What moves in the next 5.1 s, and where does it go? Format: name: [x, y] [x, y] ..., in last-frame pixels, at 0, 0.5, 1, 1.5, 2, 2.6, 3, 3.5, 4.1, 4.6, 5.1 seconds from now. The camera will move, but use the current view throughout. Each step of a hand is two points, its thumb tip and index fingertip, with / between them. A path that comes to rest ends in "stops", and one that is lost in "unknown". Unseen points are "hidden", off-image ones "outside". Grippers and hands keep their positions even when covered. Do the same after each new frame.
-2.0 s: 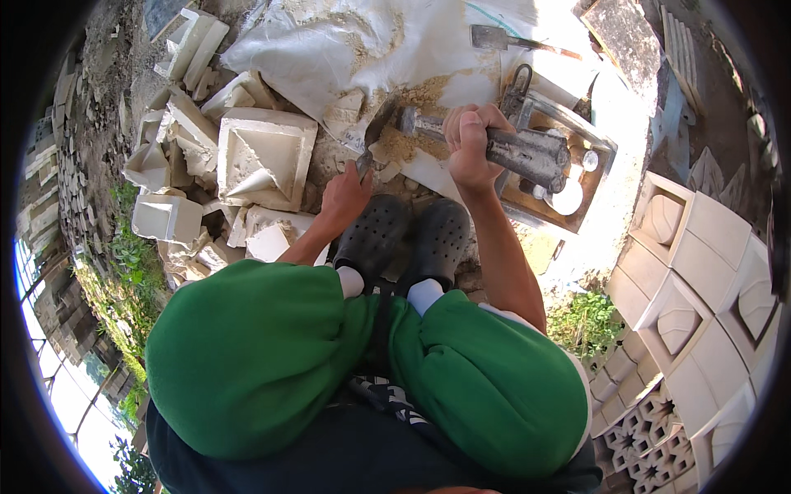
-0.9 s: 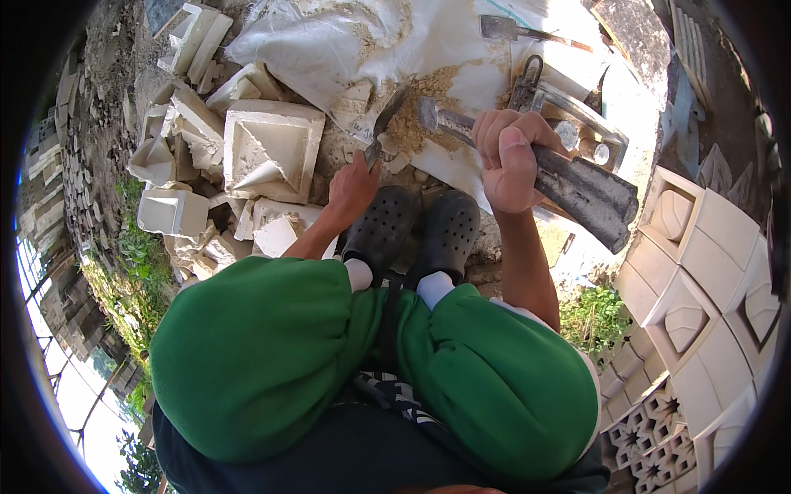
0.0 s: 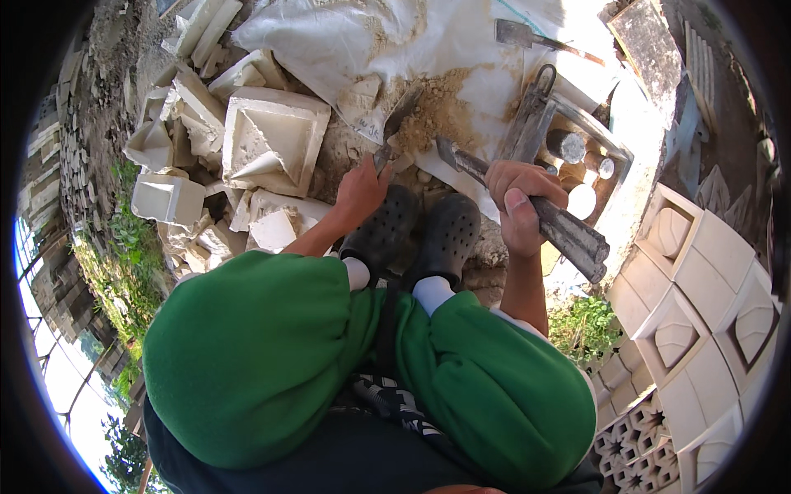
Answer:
small metal trowel: [392, 128] [393, 121] [368, 126] [361, 129] [362, 131] [394, 125] [394, 111] [397, 97] [378, 109] [388, 122] [387, 119]
long metal tamper bar with block head: [519, 198] [544, 178] [547, 219] [517, 116] [500, 116] [576, 150] [551, 156] [565, 117] [520, 154] [533, 165] [552, 179]
left hand: [389, 169]/[372, 166] [390, 159]/[373, 156] [370, 169]/[354, 165] [365, 173]/[350, 170] [366, 173]/[351, 170] [389, 163]/[373, 157] [391, 151]/[375, 144] [391, 133]/[375, 129] [379, 154]/[362, 152] [386, 163]/[369, 159] [389, 160]/[373, 156]
right hand: [506, 197]/[511, 205] [561, 168]/[547, 179] [561, 219]/[551, 233] [487, 111]/[486, 123] [487, 110]/[490, 129] [612, 154]/[601, 176] [571, 147]/[564, 168] [569, 108]/[568, 130] [518, 150]/[518, 164] [549, 161]/[545, 177] [572, 173]/[564, 191]

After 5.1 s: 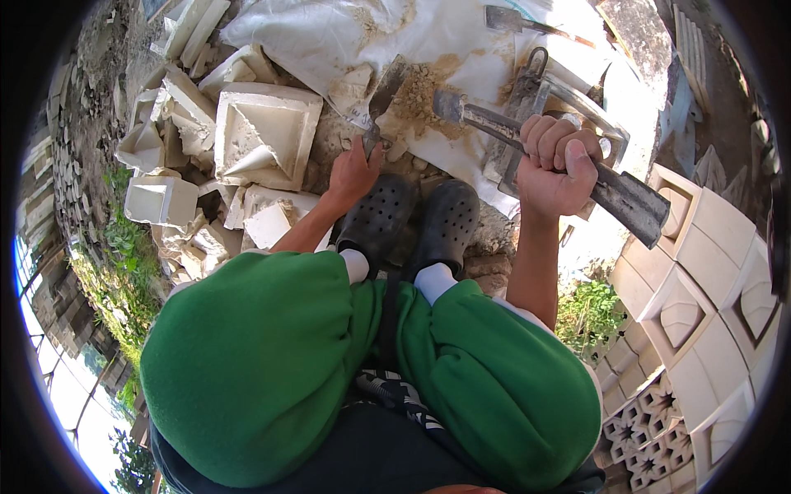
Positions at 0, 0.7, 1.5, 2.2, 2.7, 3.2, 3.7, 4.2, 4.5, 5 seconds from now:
small metal trowel: [378, 109] [386, 109] [378, 113] [386, 112] [382, 92] [378, 108] stops
long metal tamper bar with block head: [551, 152] [514, 127] [548, 137] [510, 101] [542, 106] [507, 108] [502, 104] [494, 98] [539, 121] [548, 124]
left hand: [383, 149]/[366, 146] [385, 150]/[367, 149] [380, 153]/[361, 151] [382, 150]/[364, 149] [378, 132]/[362, 128] [373, 145]/[357, 137] [376, 148]/[359, 144] stops
right hand: [571, 144]/[563, 164] [512, 108]/[515, 132] [523, 102]/[527, 132] [494, 81]/[502, 107] [535, 83]/[538, 105] [497, 90]/[502, 112] [486, 79]/[493, 103] [476, 75]/[481, 99] [518, 83]/[519, 111] [528, 86]/[528, 117]

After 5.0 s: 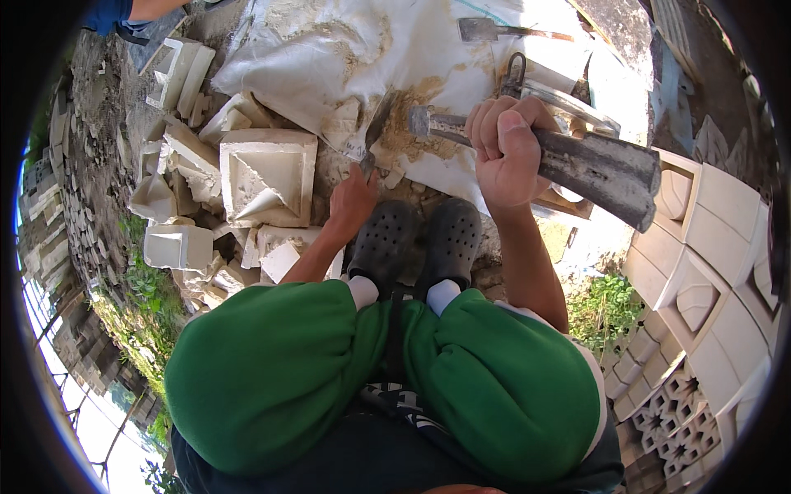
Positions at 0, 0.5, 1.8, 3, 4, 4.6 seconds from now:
long metal tamper bar with block head: [522, 143] [512, 134] [517, 131] [470, 142] [471, 121] [507, 123]
right hand: [496, 109]/[502, 139] [475, 104]/[486, 133] [526, 107]/[534, 136] [454, 119]/[465, 143] [444, 96]/[458, 120] [483, 88]/[497, 117]

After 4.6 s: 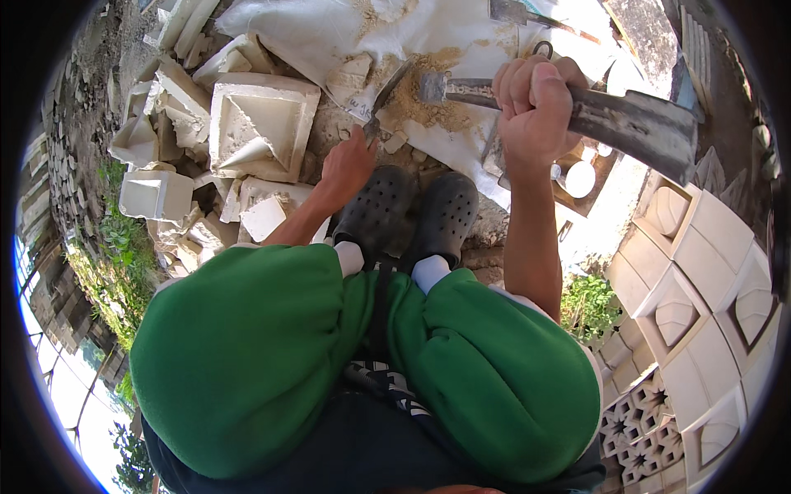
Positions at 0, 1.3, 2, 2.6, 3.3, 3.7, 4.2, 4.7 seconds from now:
small metal trowel: [381, 101] [383, 100] [384, 101] [385, 99] [391, 80] [390, 104] [381, 102] [382, 99]
long metal tamper bar with block head: [549, 105] [508, 129] [548, 121] [499, 95] [545, 84] [516, 110] [570, 107] [557, 115]
left hand: [376, 141]/[356, 142] [377, 141]/[358, 140] [378, 142]/[359, 142] [380, 142]/[362, 140] [383, 116]/[365, 115] [382, 142]/[365, 141] [374, 142]/[356, 141] [376, 141]/[357, 140]
right hand: [531, 64]/[540, 97] [480, 100]/[488, 126] [504, 77]/[516, 109] [479, 71]/[488, 97] [535, 58]/[540, 82] [497, 83]/[504, 104] [552, 75]/[554, 105] [535, 78]/[544, 108]

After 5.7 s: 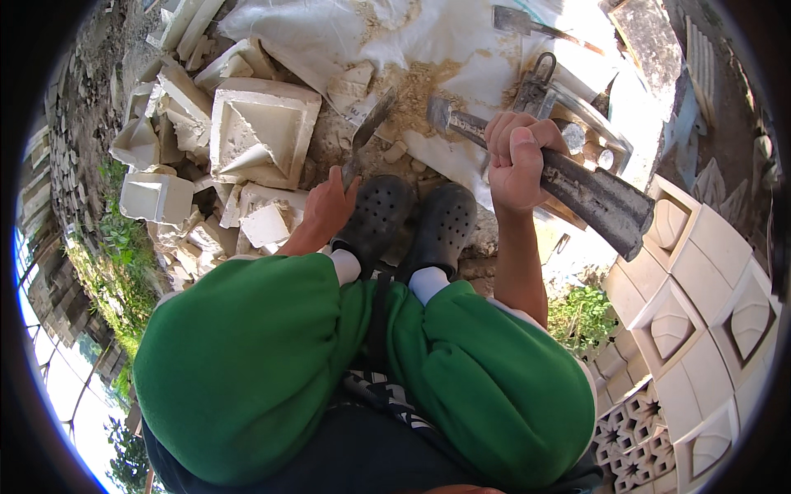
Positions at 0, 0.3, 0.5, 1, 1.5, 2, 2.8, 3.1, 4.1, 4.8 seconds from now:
small metal trowel: [362, 137] [382, 119] [375, 122] [396, 117] [385, 114] [387, 112] [378, 112] [383, 111] [377, 112] [354, 141]
long metal tamper bar with block head: [534, 158] [542, 166] [568, 193] [518, 167] [527, 151] [503, 126] [551, 138] [514, 105] [545, 127] [548, 163]
left hand: [358, 180]/[341, 178] [377, 163]/[361, 161] [372, 164]/[354, 161] [389, 159]/[372, 153] [380, 154]/[362, 154] [382, 155]/[363, 155] [375, 153]/[356, 154] [377, 153]/[358, 153] [375, 152]/[356, 152] [347, 187]/[330, 181]
right hand: [520, 128]/[523, 156] [550, 144]/[549, 167] [578, 174]/[573, 196] [504, 140]/[506, 162] [520, 124]/[518, 148] [496, 99]/[497, 122] [533, 96]/[534, 128] [497, 78]/[502, 108] [520, 90]/[530, 123] [574, 155]/[561, 172]

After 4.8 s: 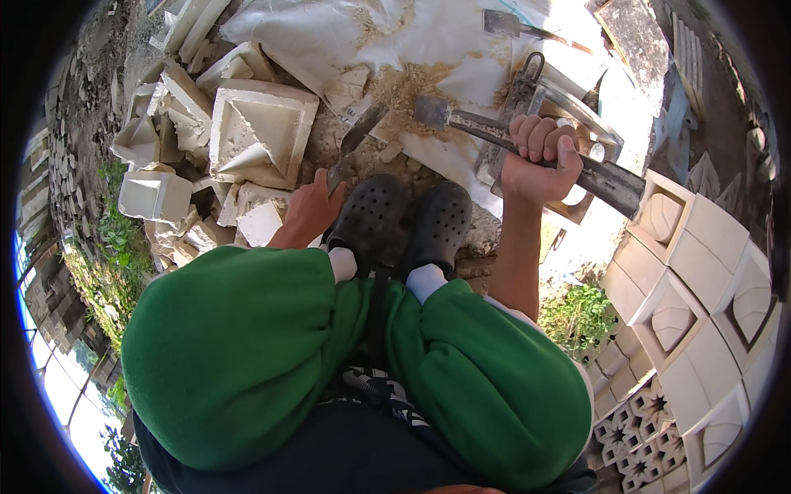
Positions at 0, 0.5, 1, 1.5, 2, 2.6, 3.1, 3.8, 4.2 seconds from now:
small metal trowel: [351, 141] [384, 143] [387, 136] [340, 134] [340, 165] [348, 152] [354, 112] [375, 104] [369, 108]
long metal tamper bar with block head: [539, 148] [565, 182] [558, 177] [557, 177] [556, 178] [556, 177] [559, 177] [511, 129] [568, 124]
left hand: [344, 186]/[327, 180] [351, 169]/[341, 154] [355, 156]/[345, 142] [336, 177]/[319, 171] [329, 208]/[312, 203] [337, 194]/[320, 188] [351, 155]/[333, 150] [371, 144]/[354, 139] [368, 149]/[350, 148]
right hand: [564, 139]/[552, 158] [606, 187]/[588, 201] [599, 181]/[582, 196] unknown

